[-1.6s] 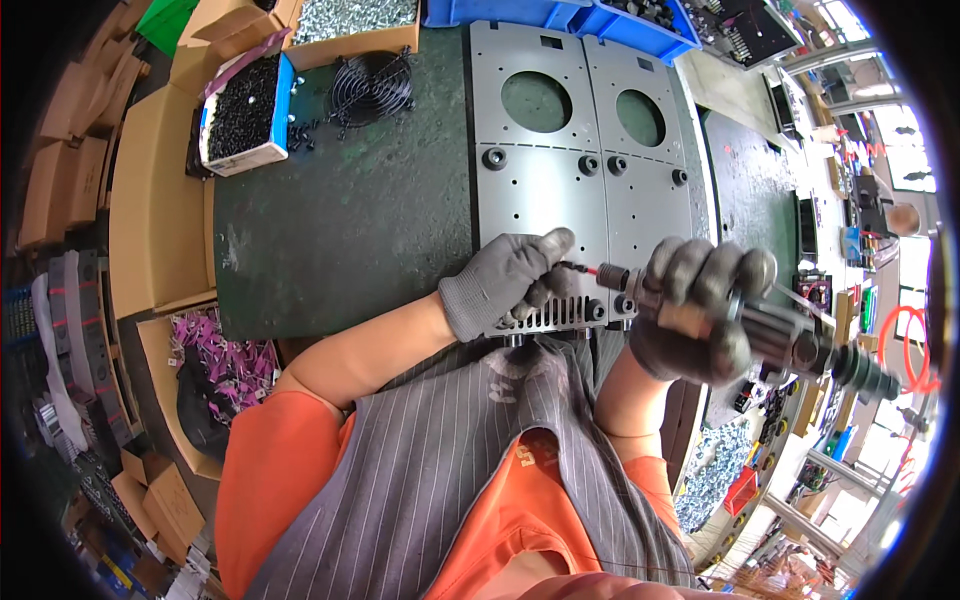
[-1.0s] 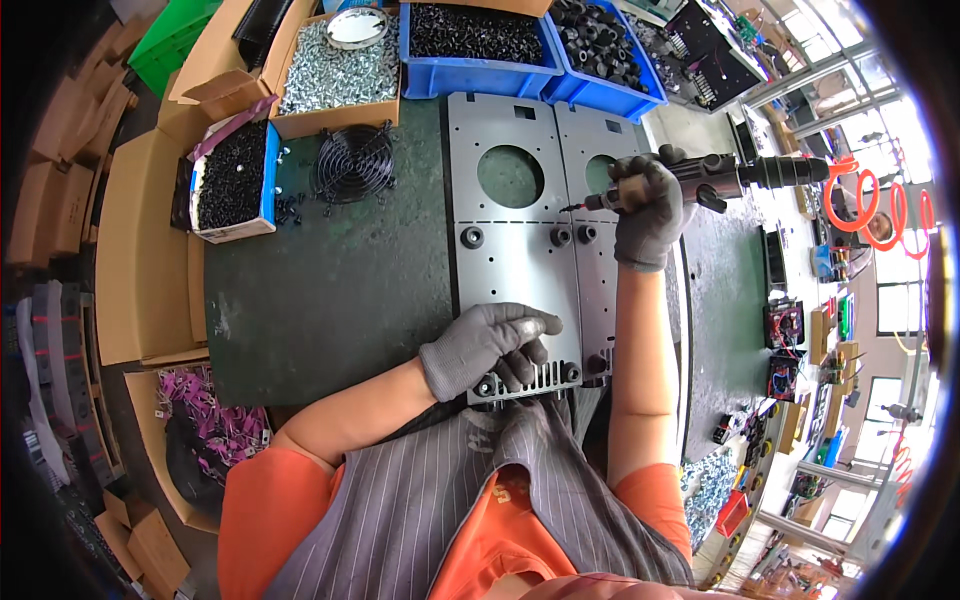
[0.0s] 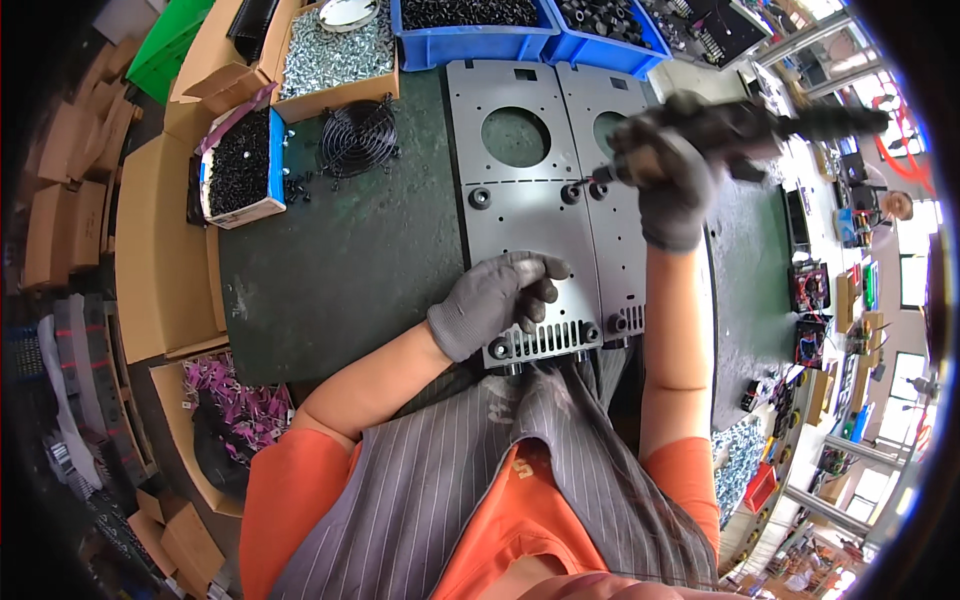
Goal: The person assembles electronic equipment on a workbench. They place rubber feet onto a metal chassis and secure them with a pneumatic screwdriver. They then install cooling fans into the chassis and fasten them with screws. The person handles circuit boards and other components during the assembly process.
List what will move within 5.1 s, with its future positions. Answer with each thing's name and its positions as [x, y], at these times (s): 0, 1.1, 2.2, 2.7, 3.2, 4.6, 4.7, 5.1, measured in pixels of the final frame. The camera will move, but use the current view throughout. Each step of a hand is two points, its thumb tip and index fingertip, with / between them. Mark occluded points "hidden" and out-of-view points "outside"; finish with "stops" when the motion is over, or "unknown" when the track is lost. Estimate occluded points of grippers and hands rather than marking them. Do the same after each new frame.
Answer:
pneumatic screwdriver: [727, 135] [775, 369] [778, 211] [758, 159] [749, 129] [698, 376] [696, 362] [701, 364]
small black screw: hidden [622, 304] [658, 200] [661, 171] [661, 171] hidden hidden hidden
left hand: [534, 263]/[559, 276] [593, 285]/[594, 317] [578, 283]/[602, 291] [578, 302]/[605, 279] [580, 302]/[605, 277] [470, 209]/[473, 193] [358, 162]/[362, 145] [266, 142]/[265, 123]
right hand: [665, 135]/[664, 97] [746, 384]/[772, 337] [769, 198]/[773, 175] [735, 145]/[740, 133] [716, 123]/[719, 110] [685, 362]/[703, 352] [684, 356]/[705, 343] [726, 367]/[754, 365]

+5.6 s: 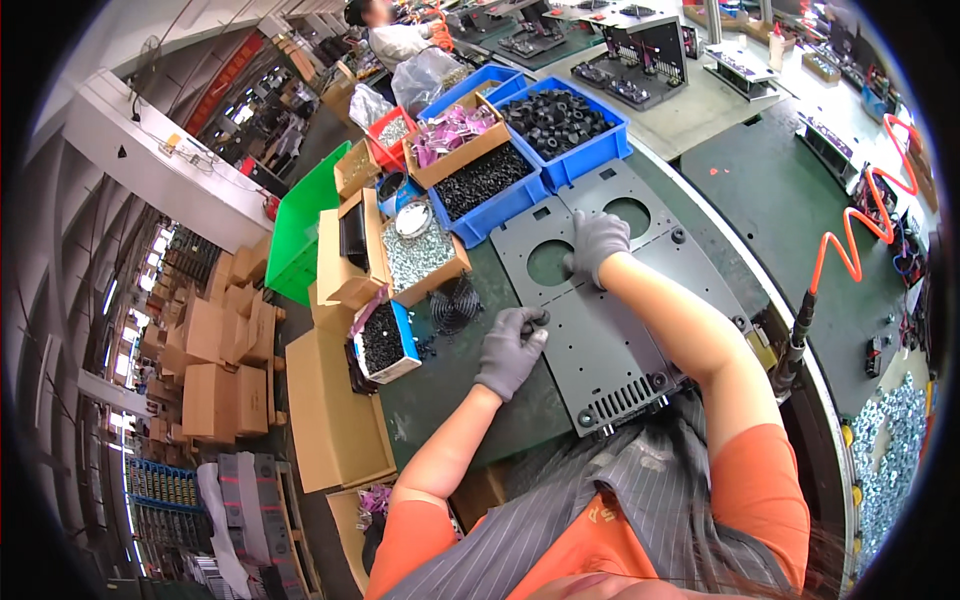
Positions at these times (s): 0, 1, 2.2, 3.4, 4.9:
grey metal chassis: [585, 330] [609, 299] [576, 285] [636, 268] [636, 268]
grey metal chassis: [667, 270] [736, 166] [665, 240] stops
red rocker switch: hidden hidden hidden [873, 369] [740, 214]
left hand: [540, 332]/[532, 310] [511, 118]/[509, 115] [586, 380]/[586, 362] [548, 210]/[556, 180] [740, 227]/[707, 210]
right hand: [565, 263]/[590, 224] outside [675, 335]/[676, 321] [869, 374]/[879, 362] [745, 228]/[756, 194]

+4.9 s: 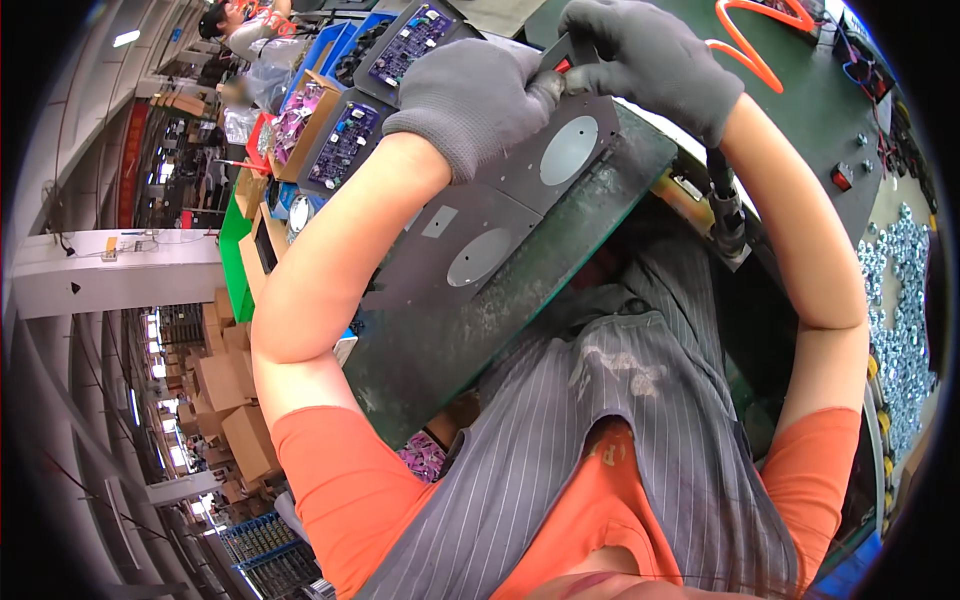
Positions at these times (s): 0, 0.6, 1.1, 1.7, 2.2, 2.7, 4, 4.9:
grey metal chassis: [413, 232] [413, 232] [413, 232] [387, 239] [366, 228] [370, 238] [400, 210] [414, 206]
red rocker switch: [842, 177] [842, 177] [833, 181] [444, 284] [406, 263] hidden [429, 240] [426, 215]
left hand: [567, 83]/[525, 79] [479, 221]/[456, 130] [372, 213]/[356, 176] [423, 270]/[410, 224] [459, 267]/[436, 231] [472, 339]/[490, 308] [473, 260]/[421, 239] [456, 238]/[427, 230]
right hand: [579, 79]/[581, 32] [871, 204]/[892, 183] [837, 178]/[841, 154] [520, 266]/[488, 233] [482, 240]/[469, 217] [492, 361]/[498, 256] [504, 234]/[463, 201] [472, 210]/[437, 174]

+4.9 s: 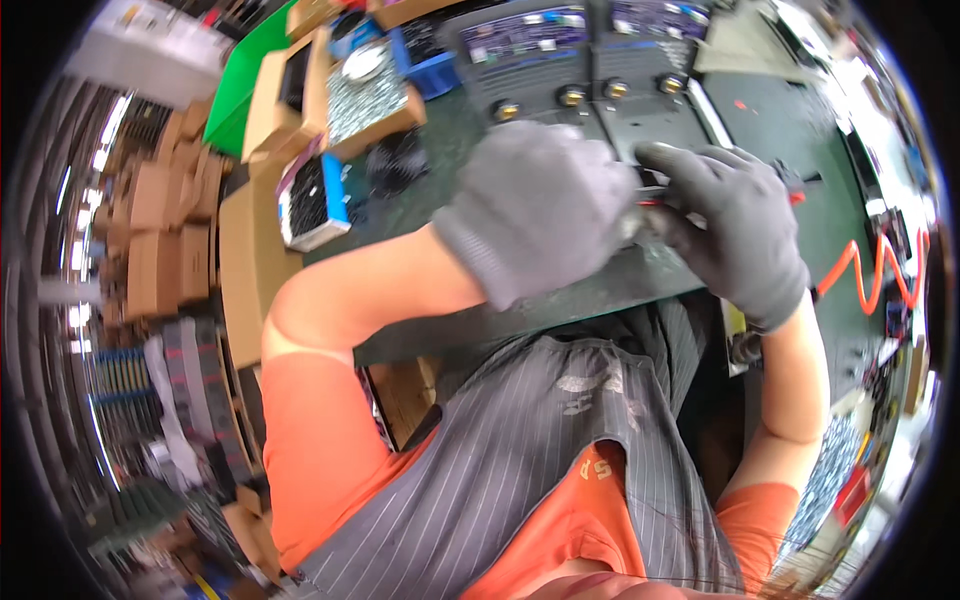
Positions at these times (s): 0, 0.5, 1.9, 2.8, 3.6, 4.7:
pneumatic screwdriver: [746, 348] [746, 348] [746, 348] [746, 348] [746, 348] [779, 394]
grey metal chassis: [547, 142] [547, 163] stops
red rocker switch: [648, 192] [643, 214] stops
black cooling fan: hidden hidden [326, 225] [530, 162] [687, 167] [678, 178]
black cooling fan: hidden hidden [336, 227] [530, 195] [557, 210] [557, 210]
left hand: [626, 224]/[602, 193] [259, 249]/[251, 244] [332, 224]/[324, 231] [504, 149]/[504, 139] [669, 157]/[648, 143] [337, 215]/[327, 192]
right hand: [661, 215]/[657, 157] [692, 220]/[685, 153] [762, 199]/[764, 165] [852, 347]/[868, 310] [835, 322]/[822, 295] [755, 383]/[753, 351]

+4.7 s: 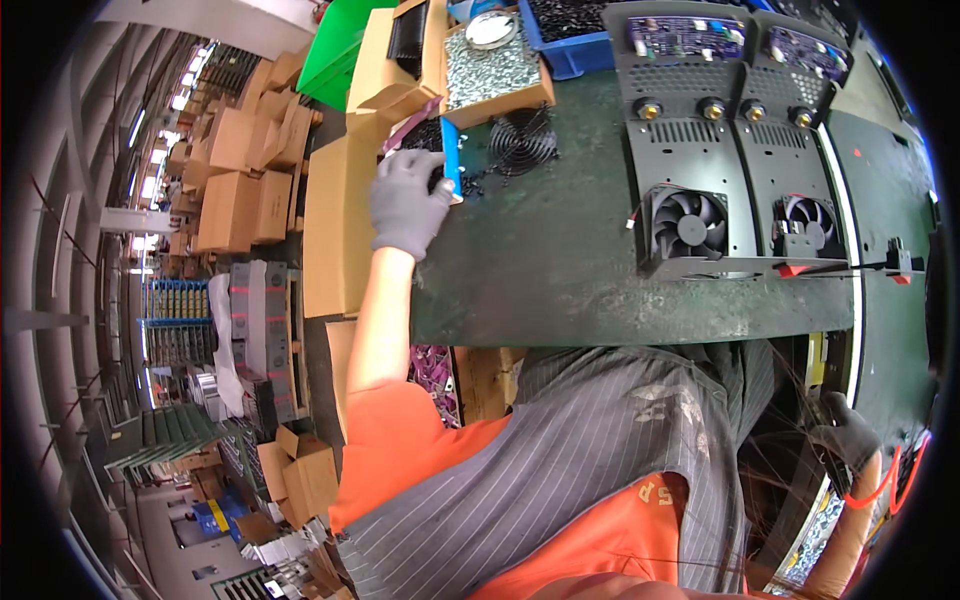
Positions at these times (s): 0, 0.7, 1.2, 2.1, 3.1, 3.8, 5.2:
pneumatic screwdriver: [834, 454] [842, 468] [770, 416] [767, 411] [738, 416] [673, 393] [674, 390]
black wire fan guard: [521, 141] [521, 141] [521, 141] [521, 141] [521, 141] [521, 141] [473, 124]
left hand: [450, 183]/[440, 157] [483, 180]/[475, 175] [478, 179]/[477, 167] [484, 212]/[478, 196] [528, 237]/[537, 230] [589, 268]/[617, 274] [467, 101]/[460, 83]
right hand: [816, 437]/[822, 405] [833, 490]/[832, 448] [750, 442]/[776, 389] [758, 431]/[764, 388] [723, 460]/[729, 395] [655, 450]/[662, 371] [660, 440]/[669, 369]

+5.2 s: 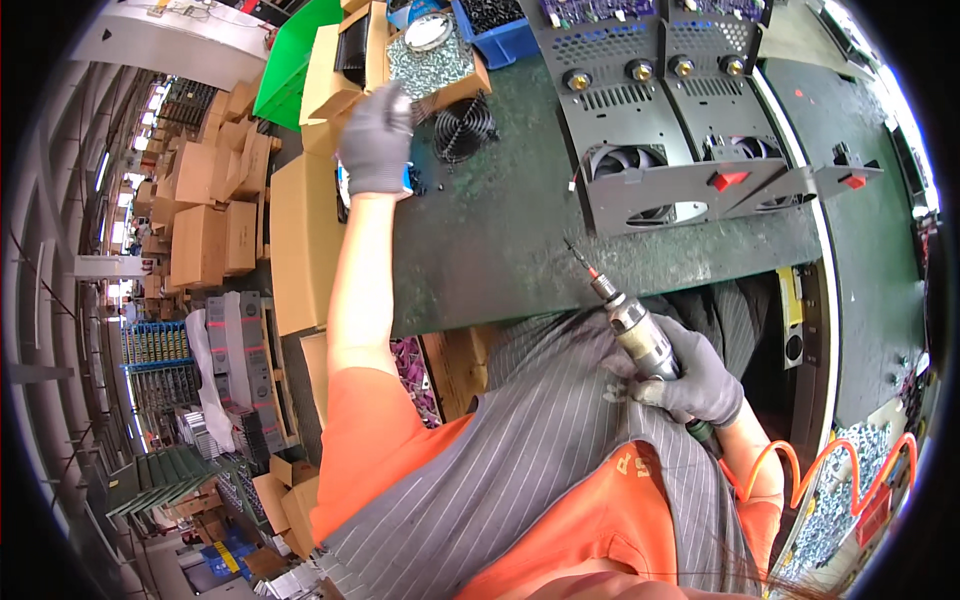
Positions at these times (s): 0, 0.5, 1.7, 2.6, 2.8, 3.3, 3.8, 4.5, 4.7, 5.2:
pneumatic screwdriver: [642, 342] [732, 382] [832, 317] [837, 320] [838, 330] [845, 354] [844, 350] [815, 342] [765, 348] [753, 343]
black cooling fan: [746, 150] [746, 150] [746, 150] [764, 169] [789, 183] [792, 166] [793, 173] [797, 177] [781, 180] [781, 180]
black wire fan guard: [413, 120] [633, 293] [792, 204] hidden hidden hidden hidden hidden [771, 214] [771, 214]
small black screw: [569, 243] [695, 257] hidden hidden hidden hidden hidden hidden hidden hidden
left hand: [404, 99]/[397, 84] [647, 274]/[627, 258] [785, 257]/[812, 233] [758, 168]/[741, 157] [784, 197]/[786, 177] [792, 179]/[802, 171] [792, 189]/[807, 172] [788, 176]/[789, 165] [763, 114]/[772, 116] [419, 183]/[419, 167]
right hand: [637, 396]/[634, 325] [719, 447]/[721, 368] [830, 361]/[821, 307] [833, 361]/[823, 316] [835, 368]/[823, 326] [841, 375]/[833, 340] [829, 387]/[832, 329] [799, 390]/[803, 337] [745, 392]/[757, 340] [735, 375]/[745, 331]

